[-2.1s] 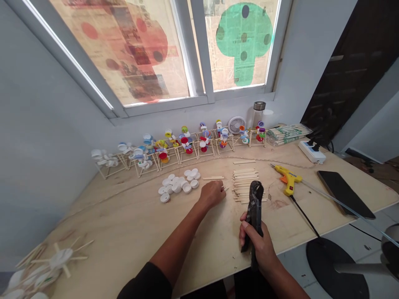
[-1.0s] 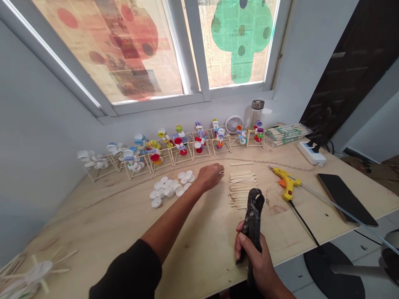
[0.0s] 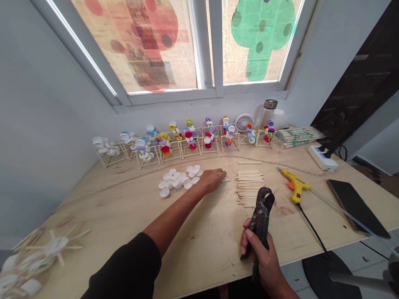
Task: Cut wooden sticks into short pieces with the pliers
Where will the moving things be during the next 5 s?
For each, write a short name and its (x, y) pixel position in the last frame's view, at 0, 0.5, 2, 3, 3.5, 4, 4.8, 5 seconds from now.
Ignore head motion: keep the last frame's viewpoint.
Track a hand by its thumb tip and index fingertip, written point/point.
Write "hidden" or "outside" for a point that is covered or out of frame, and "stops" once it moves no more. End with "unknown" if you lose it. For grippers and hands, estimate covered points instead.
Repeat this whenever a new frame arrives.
black cutting pliers: (261, 220) (261, 221) (261, 223) (300, 231) (315, 241) (235, 225) (221, 220) (220, 220)
left hand: (220, 181)/(223, 181) (221, 181)/(226, 179) (208, 184)/(210, 176) (225, 281)/(244, 263) outside (153, 206)/(156, 198) (159, 192)/(157, 182) (161, 192)/(157, 178)
right hand: (249, 230)/(244, 228) (249, 230)/(244, 228) (249, 231)/(245, 228) (281, 239)/(276, 230) (292, 245)/(287, 237) (221, 241)/(223, 233) (210, 237)/(212, 233) (211, 235)/(212, 233)

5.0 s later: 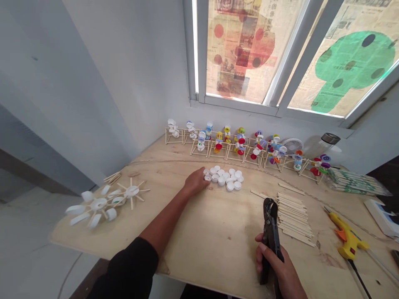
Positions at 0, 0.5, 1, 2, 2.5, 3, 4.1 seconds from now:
black cutting pliers: (271, 233) (270, 234) (272, 236) (274, 236) (272, 232) (274, 234) (278, 239)
pile of white bottle caps: (224, 178) (231, 178) (231, 177) (232, 176) hidden hidden (232, 177)
left hand: (208, 182)/(206, 170) (215, 180)/(216, 170) (230, 199)/(227, 180) (216, 165)/(218, 162) unknown

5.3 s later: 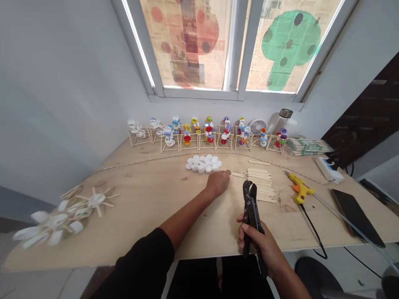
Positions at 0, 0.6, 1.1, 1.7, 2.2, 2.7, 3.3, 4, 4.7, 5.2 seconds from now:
black cutting pliers: (251, 213) (254, 209) (254, 211) (255, 212) (249, 213) (243, 212) (248, 216) (209, 196) stops
small bunch of wooden sticks: (238, 174) (240, 175) (239, 174) (239, 174) (216, 192) (210, 193) (209, 194) (188, 205) (207, 201) (213, 208)
short wooden stick piece: hidden hidden hidden hidden (206, 185) (197, 187) (196, 189) (193, 196) (191, 205) (195, 208)
right hand: (243, 223)/(239, 220) (247, 219)/(242, 217) (246, 220)/(243, 220) (248, 221)/(244, 220) (242, 222)/(239, 221) (244, 226)/(245, 206) (253, 231)/(250, 205) (208, 211)/(213, 189) (206, 214)/(205, 216) (208, 219)/(208, 223)

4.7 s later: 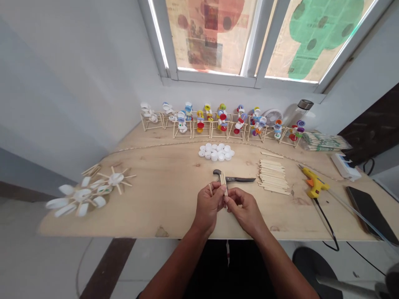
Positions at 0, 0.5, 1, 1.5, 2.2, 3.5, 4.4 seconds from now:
small bunch of wooden sticks: (224, 188) (231, 195) (229, 195) stops
left hand: (227, 186)/(223, 189) (232, 191)/(230, 195) (233, 193)/(231, 199) (231, 192)/(231, 196) (229, 193)/(232, 197) (231, 192)/(232, 194) (230, 192)/(233, 194)
right hand: (225, 199)/(223, 201) (229, 203)/(227, 208) (229, 204)/(227, 211) (227, 203)/(225, 210) (225, 205)/(223, 214) stops

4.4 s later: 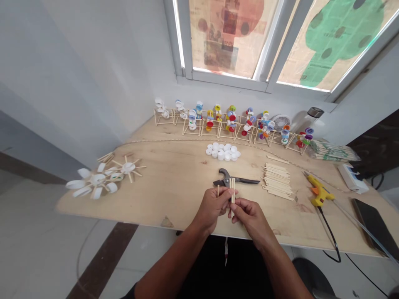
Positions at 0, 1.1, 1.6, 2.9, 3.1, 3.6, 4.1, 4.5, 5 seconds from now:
small bunch of wooden sticks: (233, 194) (232, 193) (232, 194) (239, 191) (262, 194) (287, 199) (265, 196) (249, 198) (242, 199)
short wooden stick piece: (218, 190) (218, 191) (218, 193) (220, 193) (228, 190) (269, 198) stops
single wooden stick: hidden hidden hidden (229, 184) (241, 183) (265, 187) (247, 202) (241, 206) (239, 206)
left hand: (235, 190)/(238, 192) (236, 190)/(237, 193) (236, 190)/(237, 194) (236, 190)/(237, 195) (246, 189)/(242, 198) (267, 192)/(264, 190) (249, 186)/(254, 186) (245, 190)/(249, 191) (243, 191)/(245, 187)
right hand: (230, 203)/(226, 212) (230, 203)/(228, 214) (233, 197)/(231, 205) (239, 196)/(237, 203) (260, 198)/(257, 203) (286, 204)/(282, 205) (264, 201)/(261, 206) (248, 205)/(245, 211) (242, 205)/(235, 209)

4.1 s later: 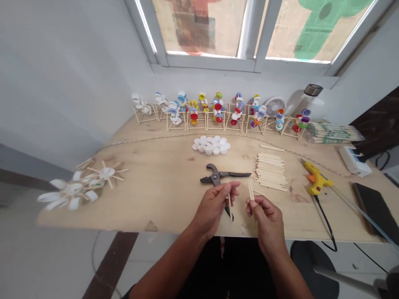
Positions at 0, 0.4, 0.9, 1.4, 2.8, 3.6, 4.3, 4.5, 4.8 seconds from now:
small bunch of wooden sticks: (252, 194) (233, 198) (224, 200) (224, 200) (225, 202) (225, 202) stops
single wooden stick: (230, 203) (222, 209) (221, 209) (221, 209) (222, 212) hidden hidden hidden hidden
left hand: (232, 185)/(240, 184) (225, 191)/(233, 190) (223, 192)/(229, 186) (224, 192)/(229, 185) (225, 193)/(230, 193) (226, 195)/(230, 192) (226, 197)/(229, 195) stops
right hand: (250, 201)/(247, 205) (232, 206)/(229, 213) (224, 207)/(217, 211) (224, 208)/(218, 212) (226, 211)/(220, 214) (228, 211)/(222, 214) (228, 212)/(222, 215) (228, 213)/(224, 220) (227, 214)/(221, 217)

